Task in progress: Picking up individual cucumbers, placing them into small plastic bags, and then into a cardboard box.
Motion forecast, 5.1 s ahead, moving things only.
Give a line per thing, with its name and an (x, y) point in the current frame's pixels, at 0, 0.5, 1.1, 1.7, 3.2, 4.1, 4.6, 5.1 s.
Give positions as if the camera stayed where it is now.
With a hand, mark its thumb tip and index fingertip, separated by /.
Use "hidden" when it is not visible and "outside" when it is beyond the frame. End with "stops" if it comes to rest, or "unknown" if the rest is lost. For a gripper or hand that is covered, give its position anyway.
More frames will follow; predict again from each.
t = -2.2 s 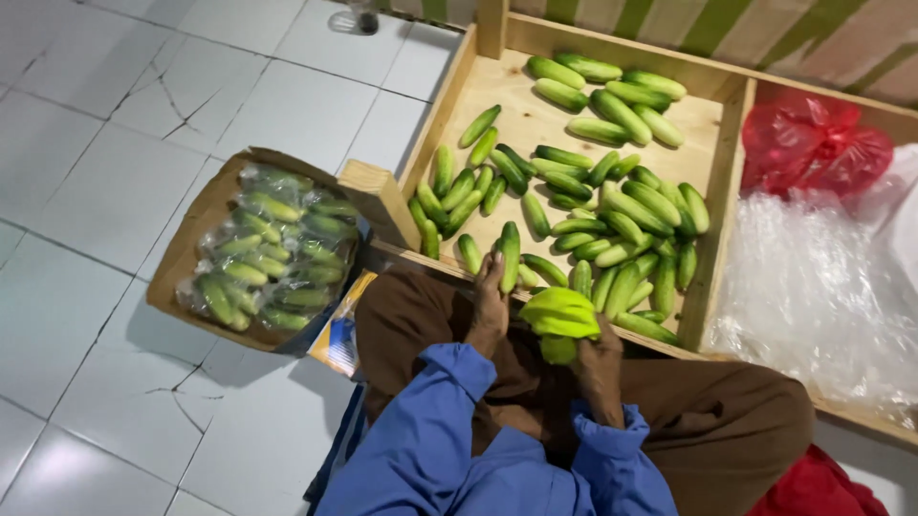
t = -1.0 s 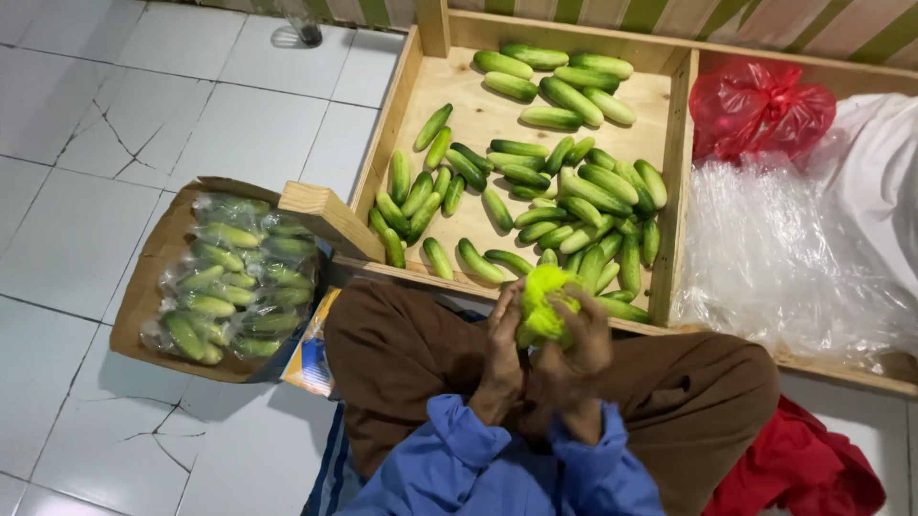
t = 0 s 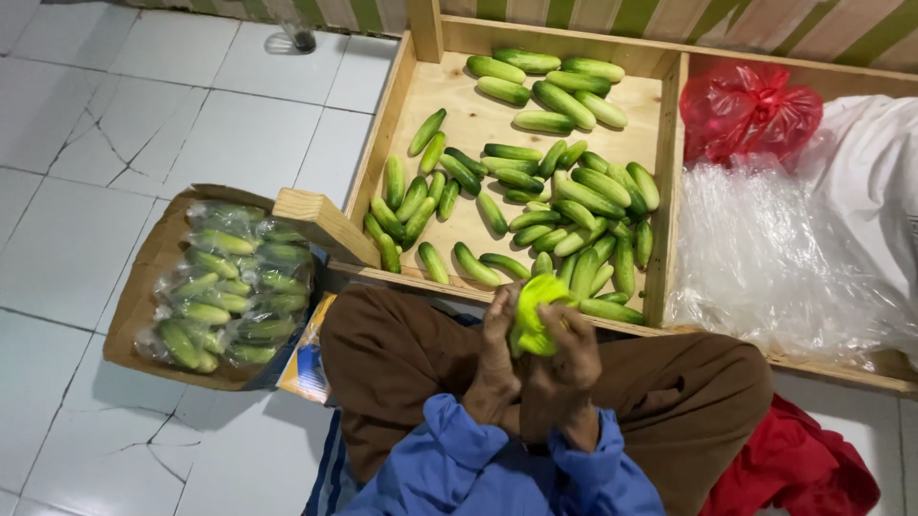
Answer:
green cucumber: (518, 318) (539, 302) (497, 290) (507, 294) (676, 259) (604, 256) (510, 291) (507, 307)
yellow-green cloth: (542, 312) (533, 320) (524, 327) (533, 357) (540, 368) stops
small clear plastic bag: hidden hidden hidden hidden (761, 236) (661, 231) (603, 248) (592, 247)
left hand: (514, 290)/(532, 285) (535, 307)/(535, 280) (477, 276)/(506, 283) (492, 275)/(501, 283) (689, 239)/(684, 251) (586, 211)/(628, 245) (492, 249)/(563, 272) (488, 264)/(545, 291)
right hand: (533, 332)/(542, 310) (544, 304)/(516, 319) (535, 326)/(537, 314) (542, 342)/(530, 332) (748, 244)/(745, 245) (708, 247)/(702, 243) (612, 259)/(609, 265) (599, 260)/(588, 265)

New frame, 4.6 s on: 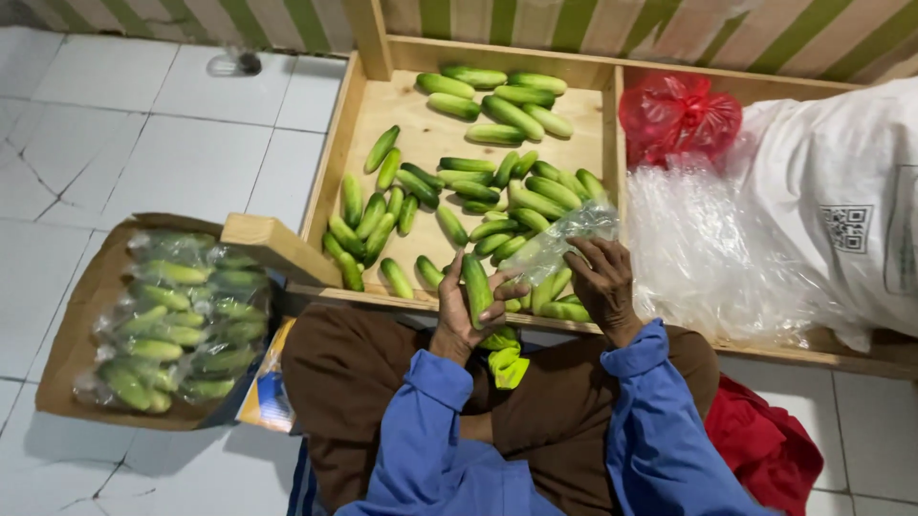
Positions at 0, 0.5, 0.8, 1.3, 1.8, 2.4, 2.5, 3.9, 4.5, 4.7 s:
green cucumber: (476, 290) (475, 306) (480, 307) (475, 303) (492, 309) (540, 263) (532, 266) (499, 294) (493, 295) (489, 296)
small clear plastic bag: (559, 242) (549, 242) (536, 238) (491, 234) (499, 230) (427, 228) (425, 231) (478, 255) (474, 261) (470, 274)
left hand: (456, 251)/(525, 268) (453, 266)/(509, 287) (458, 265)/(508, 291) (449, 271)/(483, 279) (465, 272)/(500, 269) (429, 265)/(443, 262) (425, 262)/(438, 259) (489, 294)/(511, 324) (498, 290)/(499, 302) (490, 295)/(494, 301)
right hand: (569, 252)/(566, 258) (557, 254)/(547, 259) (551, 256)/(541, 262) (539, 270)/(519, 260) (499, 306)/(477, 304) (534, 275)/(537, 254) (526, 276)/(529, 256) (492, 315)/(512, 286) (492, 323)/(507, 300) (489, 320)/(500, 296)

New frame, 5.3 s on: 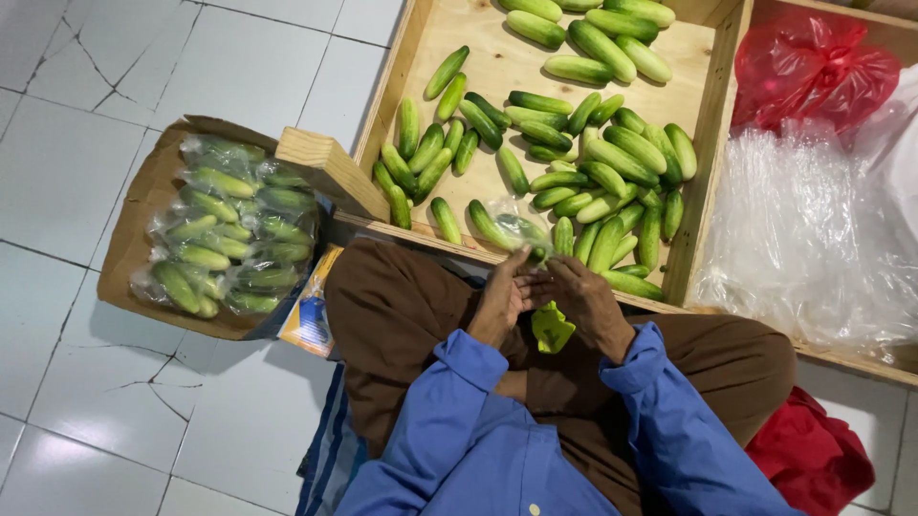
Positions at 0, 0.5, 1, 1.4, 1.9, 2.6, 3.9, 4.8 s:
green cucumber: (535, 247) (534, 248) (541, 240) (542, 242) (552, 246) (561, 238) (561, 249) (556, 265)
small clear plastic bag: (524, 232) (528, 236) (541, 237) (544, 240) (557, 241) (565, 234) (563, 244) (565, 256)
left hand: (537, 236)/(537, 262) (532, 267)/(524, 259) (523, 249)/(528, 245) (517, 232)/(521, 226) (550, 230)/(550, 224) (551, 238)/(548, 233) (574, 223)/(563, 221) (574, 248)/(576, 236)
right hand: (556, 288)/(546, 264) (560, 276)/(557, 262) (562, 275)/(552, 263) (576, 254)/(575, 254) (598, 240)/(594, 234) (579, 230)/(586, 208) (581, 238)/(600, 201) (586, 240)/(591, 233)

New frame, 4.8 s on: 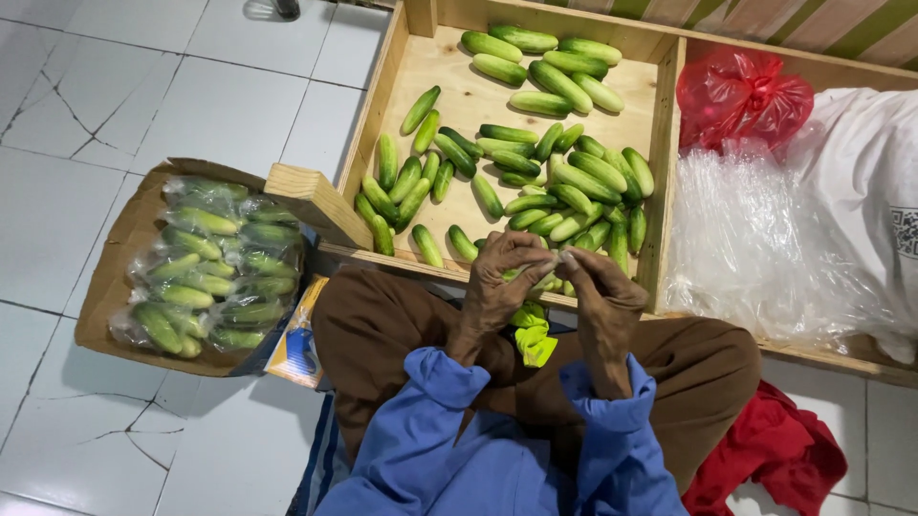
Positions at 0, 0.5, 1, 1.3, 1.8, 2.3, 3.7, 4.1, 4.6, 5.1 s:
green cucumber: (538, 282) (538, 287) (534, 283) (536, 297) (519, 306) (515, 301) (529, 242) (519, 270) (499, 257) (512, 260)
small clear plastic bag: (545, 274) (542, 282) (538, 280) (540, 293) (526, 302) (521, 298) (529, 242) (527, 276) (506, 265) (512, 260)
left hand: (553, 266)/(554, 255) (560, 269)/(551, 252) (557, 264)/(547, 250) (552, 266)/(549, 257) (556, 276)/(560, 266) (549, 276)/(551, 267) (500, 246)/(518, 254) (527, 275)/(532, 285) (524, 275)/(521, 277) (502, 283)/(510, 265)
right hand: (563, 258)/(567, 251) (561, 260)/(569, 256) (554, 280)/(565, 266) (559, 279)/(569, 271) (554, 291)/(558, 273) (553, 288)/(557, 275) (555, 236)/(562, 226) (545, 319)/(548, 304) (526, 307)/(524, 302) (520, 277)/(517, 278)

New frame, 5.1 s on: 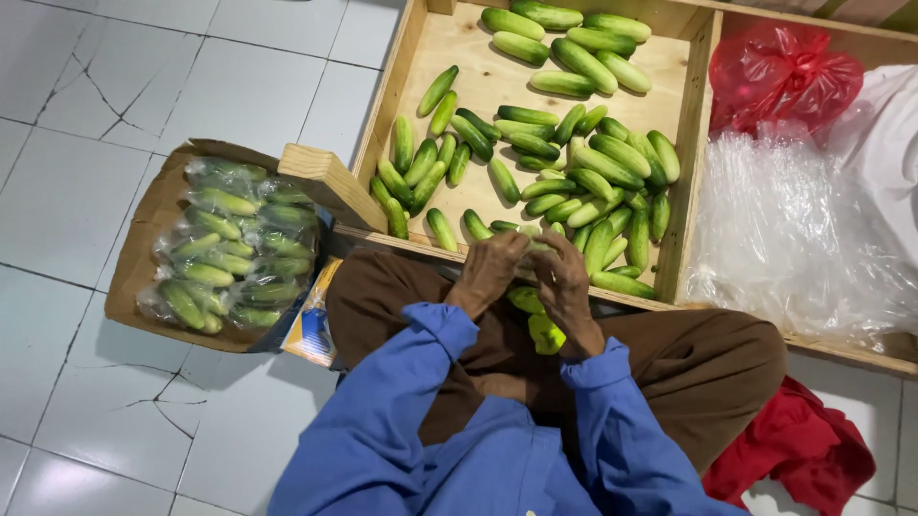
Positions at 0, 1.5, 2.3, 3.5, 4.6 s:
green cucumber: (528, 241) (518, 253) (510, 251) (497, 259) (428, 256)
small clear plastic bag: (528, 241) (521, 255) (514, 255) (507, 256) (430, 248)
left hand: (516, 265)/(526, 247) (521, 261)/(521, 250) (507, 254)/(506, 258) (511, 259)/(512, 248) (416, 243)/(417, 241)
right hand: (535, 258)/(532, 259) (521, 255)/(524, 262) (525, 255)/(522, 258) (514, 258)/(514, 254) (457, 266)/(468, 221)

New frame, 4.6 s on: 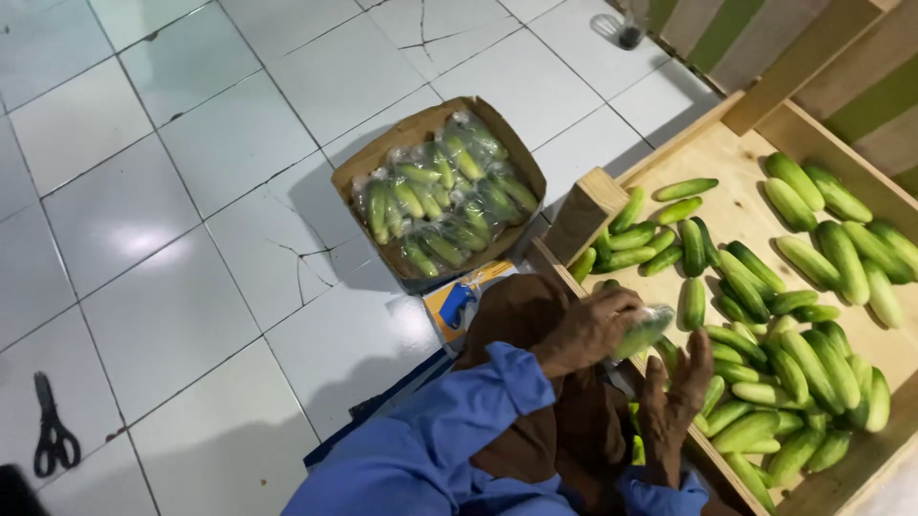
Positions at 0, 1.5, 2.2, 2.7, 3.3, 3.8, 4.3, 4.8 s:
green cucumber: (638, 333) (450, 208) (452, 209) (463, 217) stops
small clear plastic bag: (644, 327) (448, 205) (452, 205) (462, 213) stops
green cucumber: (634, 324) (634, 324) (634, 324) (634, 324) (634, 324) (634, 324) (655, 323) (669, 334)
left hand: (638, 315)/(641, 315) (427, 187)/(421, 194) (425, 218)/(429, 212) (449, 217)/(450, 205) (625, 317)/(641, 307) (642, 321)/(629, 318) (643, 337)/(670, 307) (663, 349)/(661, 324)
right hand: (658, 360)/(701, 333) (460, 225)/(474, 194) (456, 228)/(469, 208) (479, 226)/(479, 231) (634, 334)/(642, 318) (641, 341)/(648, 345) (652, 344)/(661, 330) (678, 348)/(700, 345)

